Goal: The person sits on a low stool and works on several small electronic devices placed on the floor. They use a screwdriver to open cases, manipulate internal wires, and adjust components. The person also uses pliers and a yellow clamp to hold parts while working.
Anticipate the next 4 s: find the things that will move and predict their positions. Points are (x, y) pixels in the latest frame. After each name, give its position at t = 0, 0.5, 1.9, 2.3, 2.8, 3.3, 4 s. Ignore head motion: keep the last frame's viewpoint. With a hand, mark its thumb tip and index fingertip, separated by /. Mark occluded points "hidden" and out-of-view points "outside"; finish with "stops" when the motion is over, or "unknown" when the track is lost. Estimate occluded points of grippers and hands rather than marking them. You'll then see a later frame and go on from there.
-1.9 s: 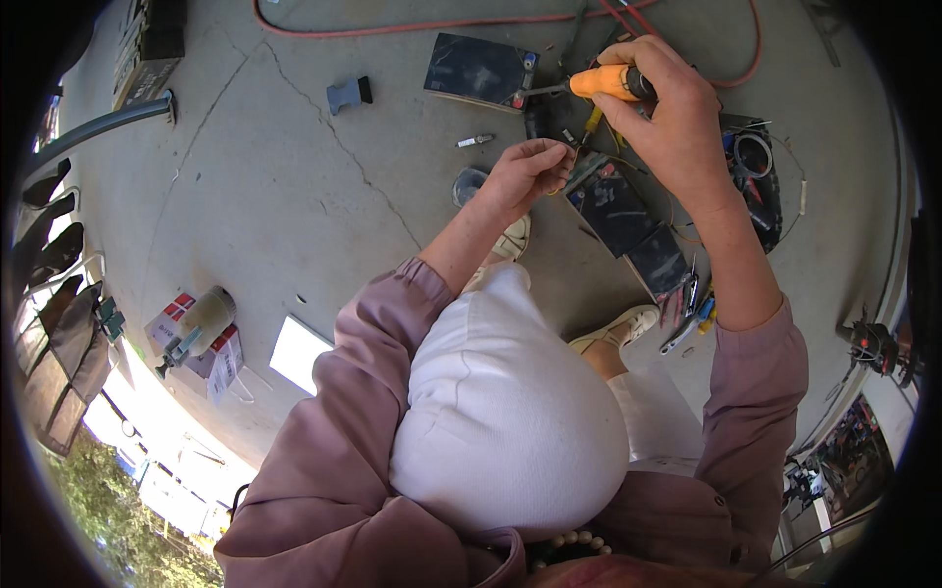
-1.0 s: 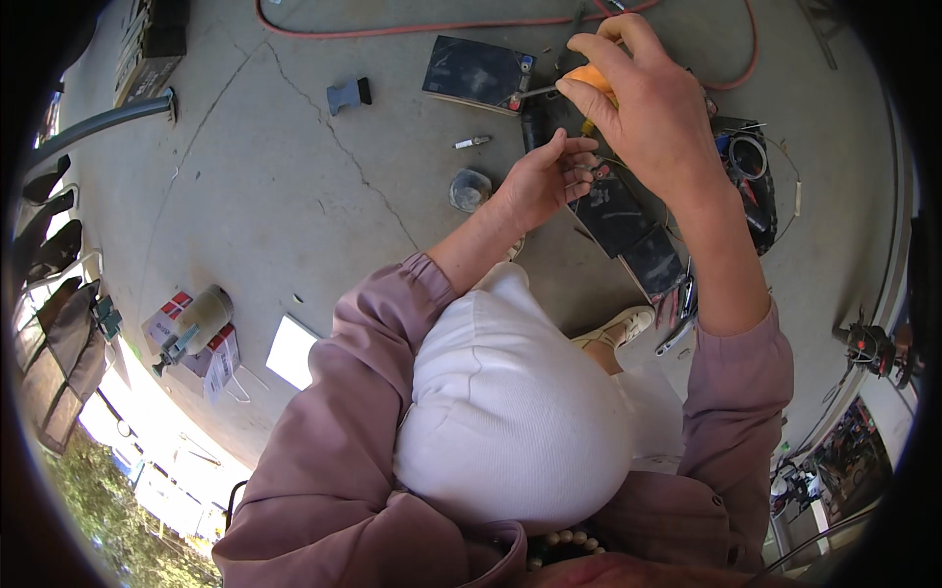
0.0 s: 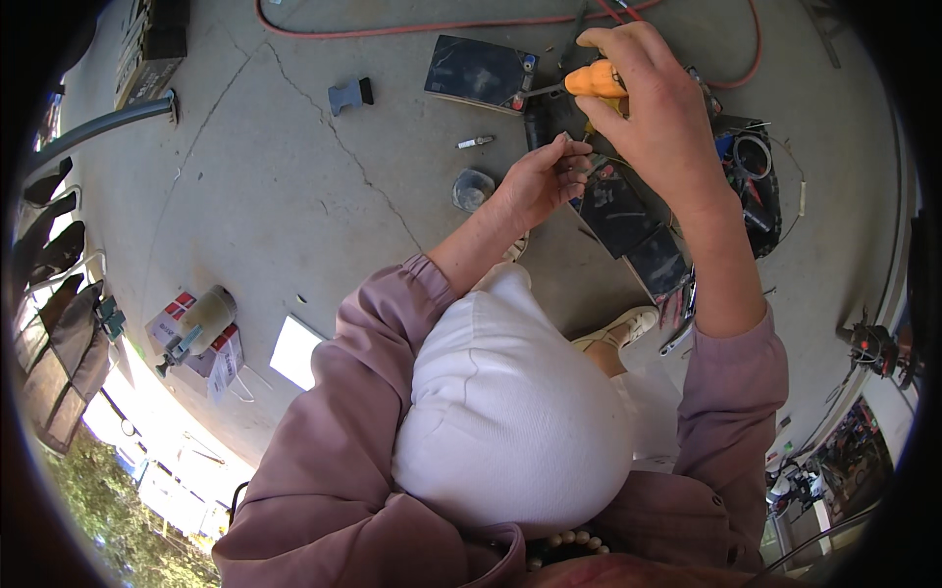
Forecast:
left hand: (558, 135)/(585, 152) (549, 134)/(572, 143) (559, 97)/(607, 112) (561, 119)/(602, 139) (566, 126)/(602, 145) stops
right hand: (574, 83)/(602, 55) (608, 69)/(655, 76) (586, 88)/(595, 52) (577, 80)/(594, 36) (582, 73)/(606, 45) (576, 74)/(603, 38) (596, 64)/(621, 41)

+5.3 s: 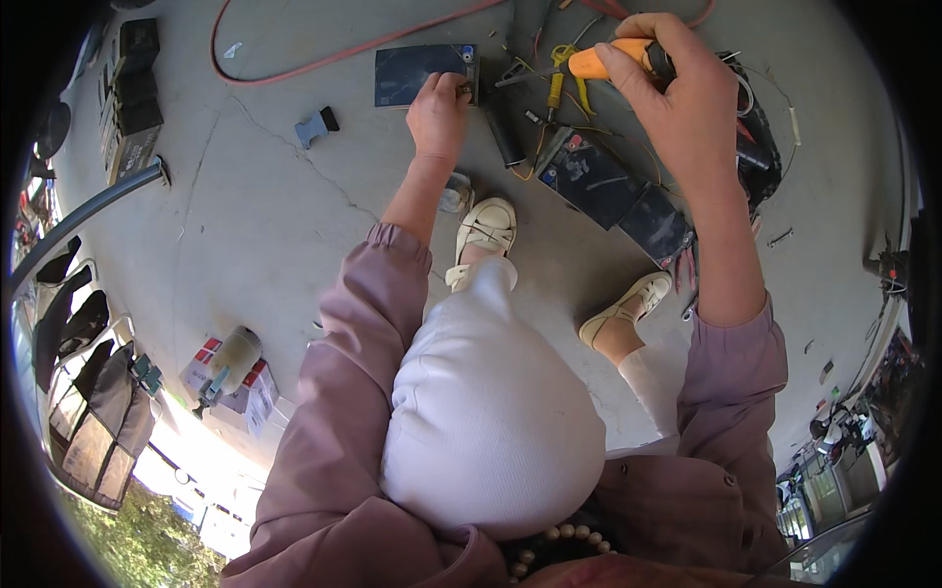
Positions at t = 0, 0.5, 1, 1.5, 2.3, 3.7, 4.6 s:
orange-handled screwdriver: (593, 62) (608, 119) (623, 208) (622, 203) (623, 195) stops
left hand: (466, 91)/(458, 84) (516, 168)/(513, 148) (548, 183)/(550, 167) (545, 179)/(549, 165) stops
right hand: (600, 51)/(619, 35) (616, 127)/(635, 99) (635, 222)/(649, 200) (632, 217)/(648, 195) (637, 217)/(651, 181) (640, 216)/(651, 174) (634, 213)/(645, 175)

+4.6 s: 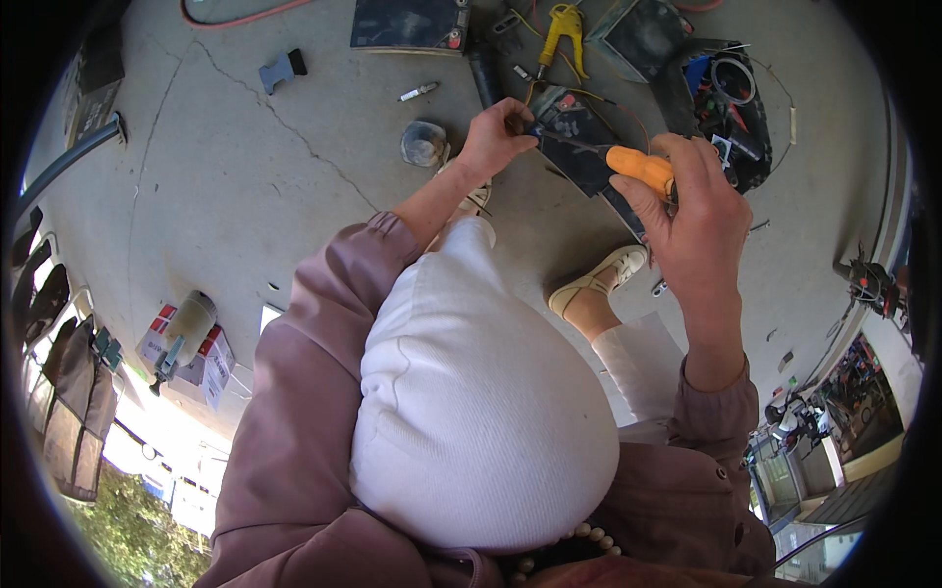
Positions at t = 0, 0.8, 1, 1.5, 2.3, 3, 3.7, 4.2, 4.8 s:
orange-handled screwdriver: (627, 162) (596, 76) (561, 33) (531, 21) (523, 21) (542, 23) (746, 303) (656, 300) (654, 275)
right hand: (636, 184)/(655, 147) (624, 90)/(647, 71) (578, 46)/(591, 20) (537, 26)/(546, 2) (504, 33)/outside (548, 7)/outside (771, 311)/(757, 311) (673, 318)/(658, 310) (665, 291)/(656, 282)

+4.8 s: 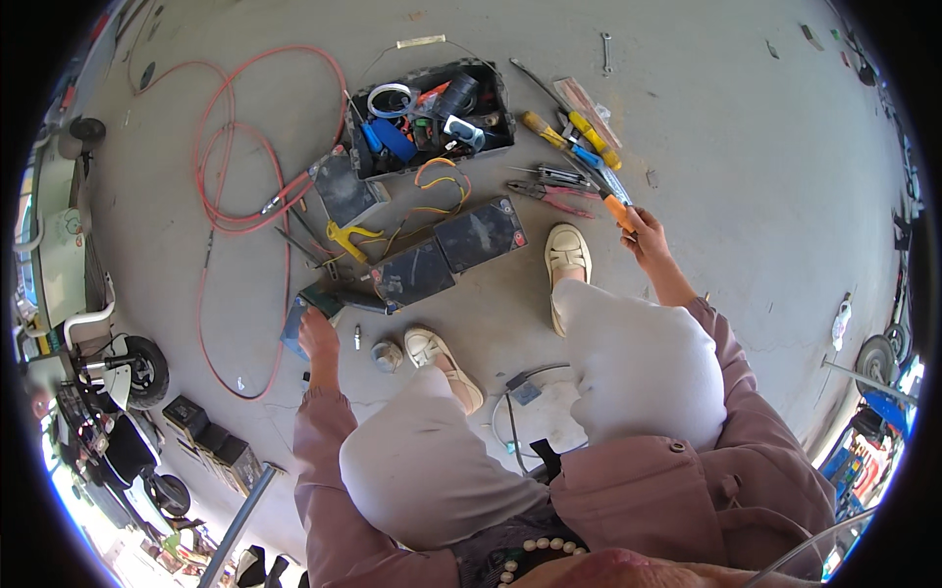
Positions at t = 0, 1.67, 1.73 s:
right hand: (628, 207)/(622, 209) (645, 210)/(644, 202) (644, 209)/(642, 201)

